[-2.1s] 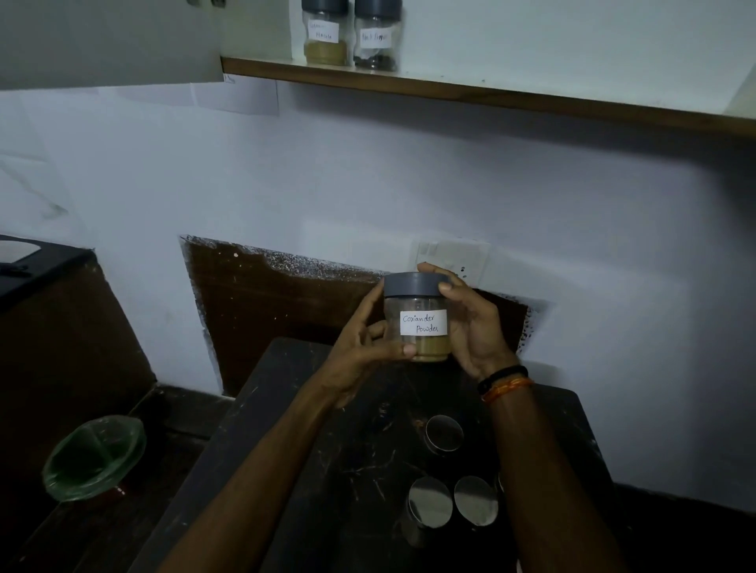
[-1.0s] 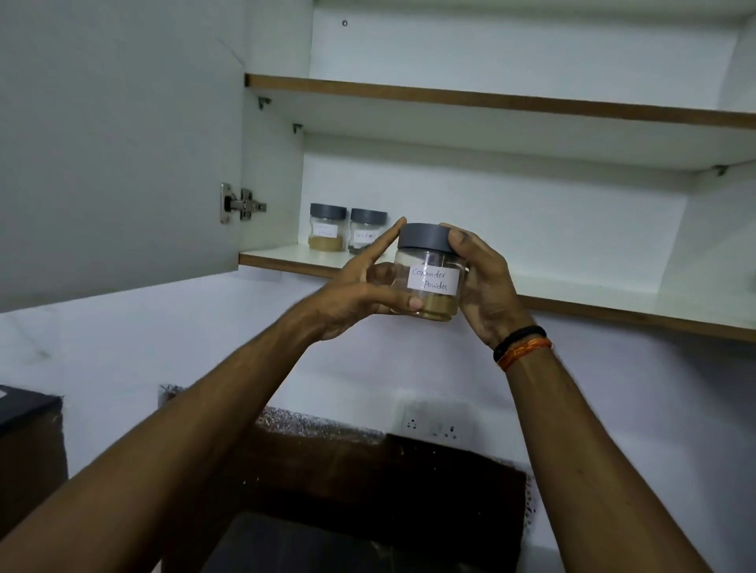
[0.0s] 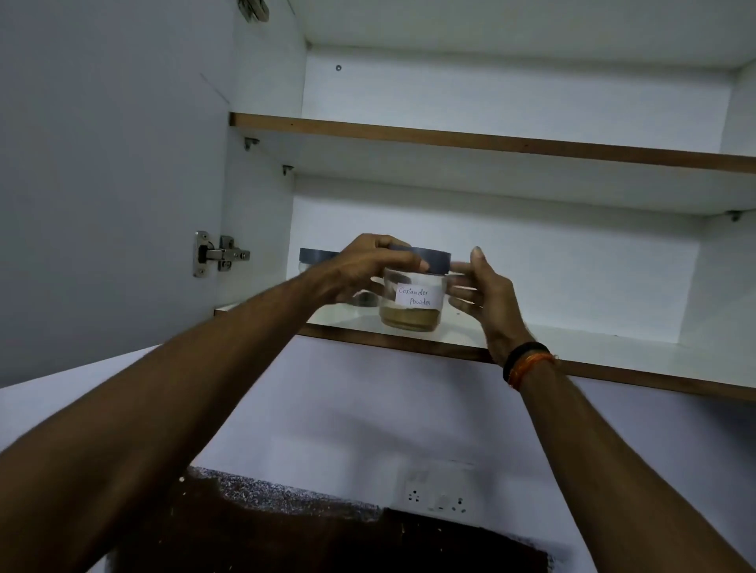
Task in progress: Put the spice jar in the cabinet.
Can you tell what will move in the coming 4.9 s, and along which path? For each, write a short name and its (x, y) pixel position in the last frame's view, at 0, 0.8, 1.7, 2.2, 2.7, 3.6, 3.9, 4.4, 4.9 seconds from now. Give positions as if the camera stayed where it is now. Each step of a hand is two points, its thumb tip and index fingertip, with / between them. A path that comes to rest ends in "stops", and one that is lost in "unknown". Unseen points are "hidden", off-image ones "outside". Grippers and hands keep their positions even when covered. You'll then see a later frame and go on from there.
left hand: (420, 266)/(417, 259) (420, 275)/(420, 260) (409, 275)/(410, 268) (414, 271)/(415, 250) (412, 283)/(411, 255) outside outside outside outside
right hand: (475, 251)/(447, 268) (444, 320)/(452, 346) (443, 320)/(453, 346) (444, 321)/(456, 346) (443, 324)/(455, 351) (440, 566)/(431, 532) outside outside outside

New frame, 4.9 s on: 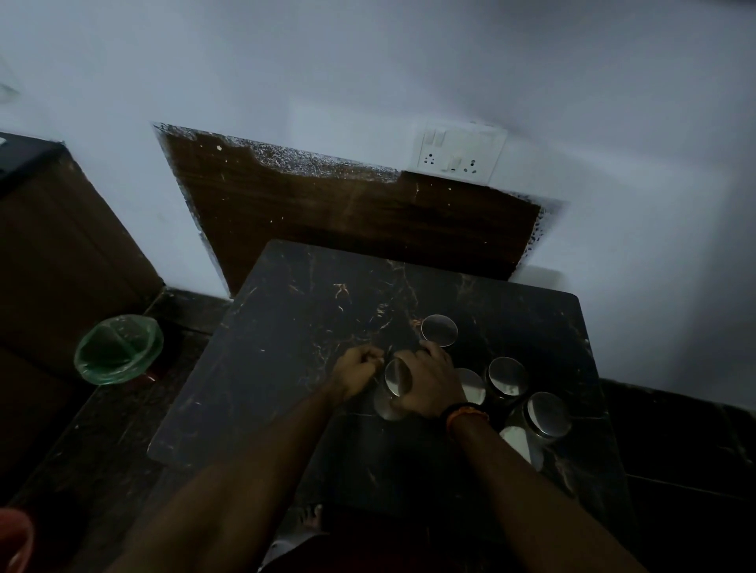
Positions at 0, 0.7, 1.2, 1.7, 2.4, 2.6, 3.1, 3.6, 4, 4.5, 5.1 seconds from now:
steel-lidded cinnamon jar: (395, 385) (412, 304) (435, 291) (433, 269) (457, 203) (483, 102) outside outside outside outside outside
left hand: (375, 365)/(385, 359) (388, 314)/(406, 314) (422, 307)/(420, 288) (430, 299)/(411, 257) (440, 242)/(427, 186) (456, 161)/(444, 90) outside outside outside outside outside
right hand: (389, 400)/(397, 356) (421, 299)/(431, 259) (454, 261)/(462, 240) (469, 238)/(460, 222) (493, 164)/(474, 156) (523, 58)/(499, 56) outside outside outside outside outside

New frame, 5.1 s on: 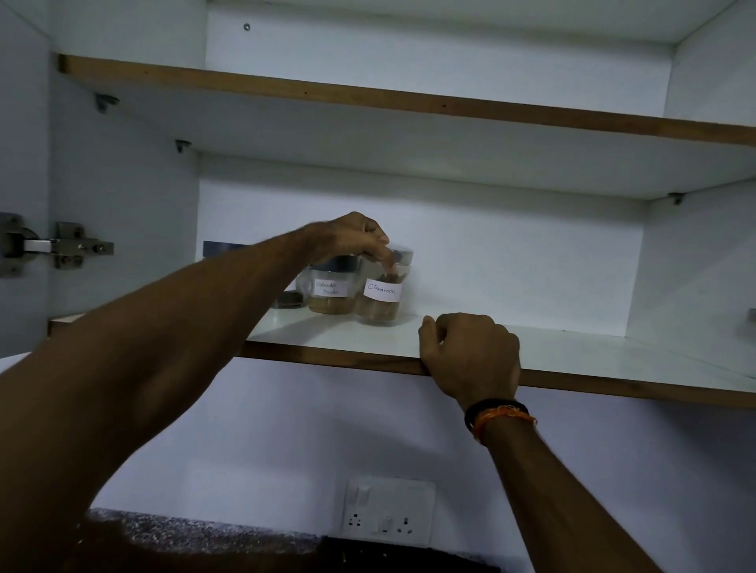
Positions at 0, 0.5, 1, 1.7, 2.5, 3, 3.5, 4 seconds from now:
right hand: (431, 318)/(445, 353) (437, 317)/(446, 350) (439, 321)/(446, 352) (441, 320)/(450, 350) (433, 365)/(438, 346) outside outside outside

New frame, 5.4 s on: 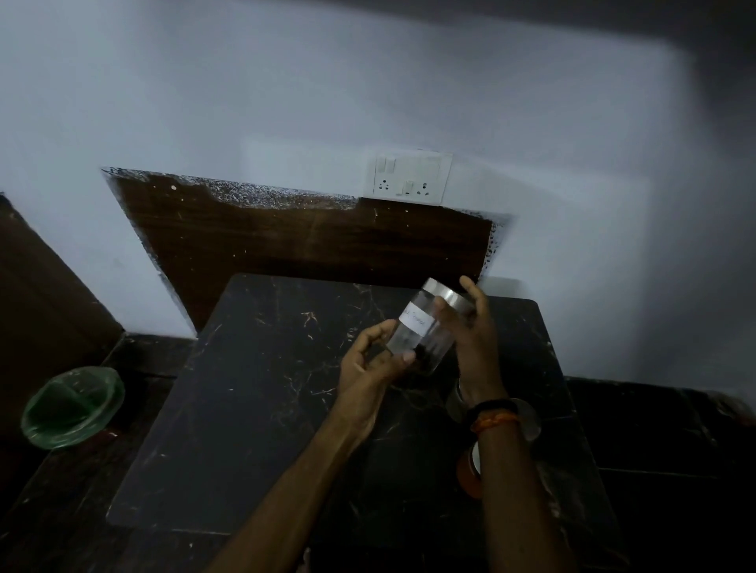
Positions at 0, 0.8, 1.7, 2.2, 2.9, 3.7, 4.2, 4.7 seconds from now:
steel-lidded black pepper jar: (428, 326) (429, 320) outside outside outside outside outside outside
left hand: (409, 353)/(397, 324) (427, 363)/(403, 274) (471, 53)/outside outside outside outside outside outside
right hand: (433, 303)/(459, 275) (449, 282)/(440, 262) outside outside outside outside outside outside

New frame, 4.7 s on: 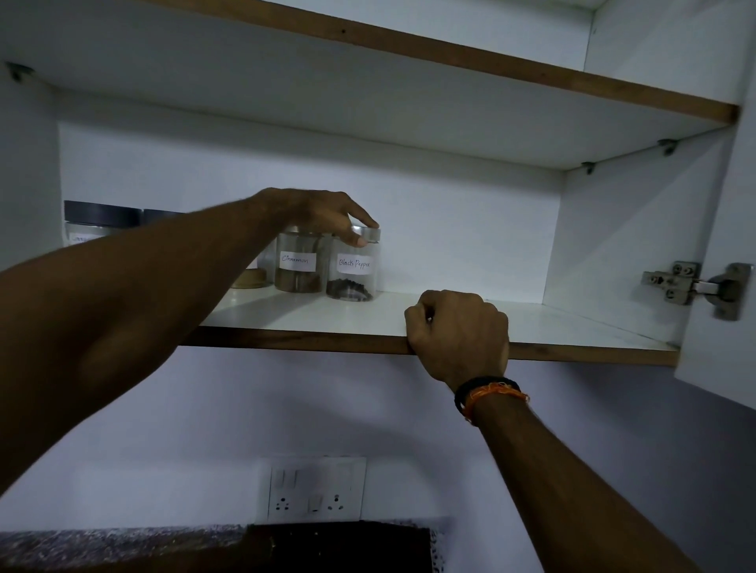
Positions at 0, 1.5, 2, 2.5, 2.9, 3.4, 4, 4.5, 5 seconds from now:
left hand: (363, 239)/(374, 223) (350, 237)/(362, 199) (345, 386)/(353, 345) outside outside outside outside outside outside
right hand: (421, 300)/(426, 323) (420, 302)/(429, 331) (411, 393)/(423, 329) outside outside outside outside outside outside

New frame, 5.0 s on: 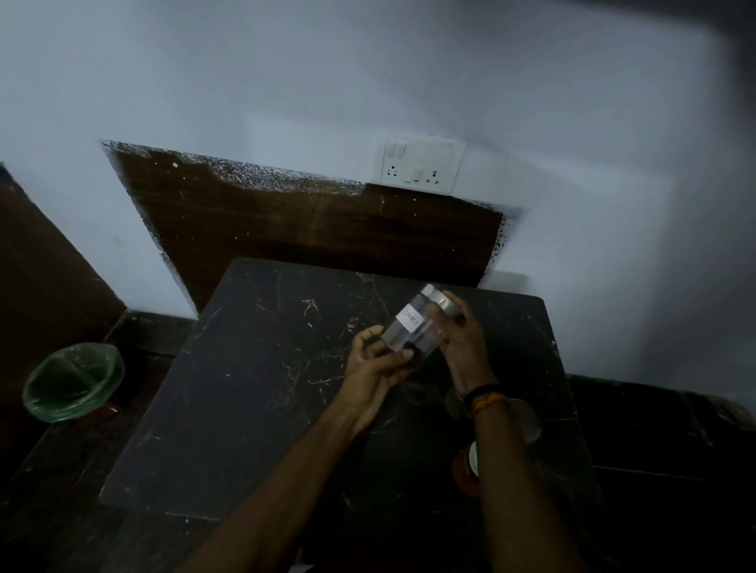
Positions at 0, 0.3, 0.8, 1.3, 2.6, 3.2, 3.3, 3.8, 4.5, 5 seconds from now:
steel-lidded cloves jar: (419, 323) (429, 319) (437, 313) (473, 267) outside outside outside outside outside outside
left hand: (411, 358)/(387, 324) (413, 340)/(410, 323) (425, 337)/(417, 311) (455, 283)/(449, 265) outside outside outside outside outside outside
right hand: (427, 306)/(437, 292) (442, 296)/(442, 283) (455, 285)/(447, 271) (495, 234)/(481, 218) outside outside outside outside outside outside

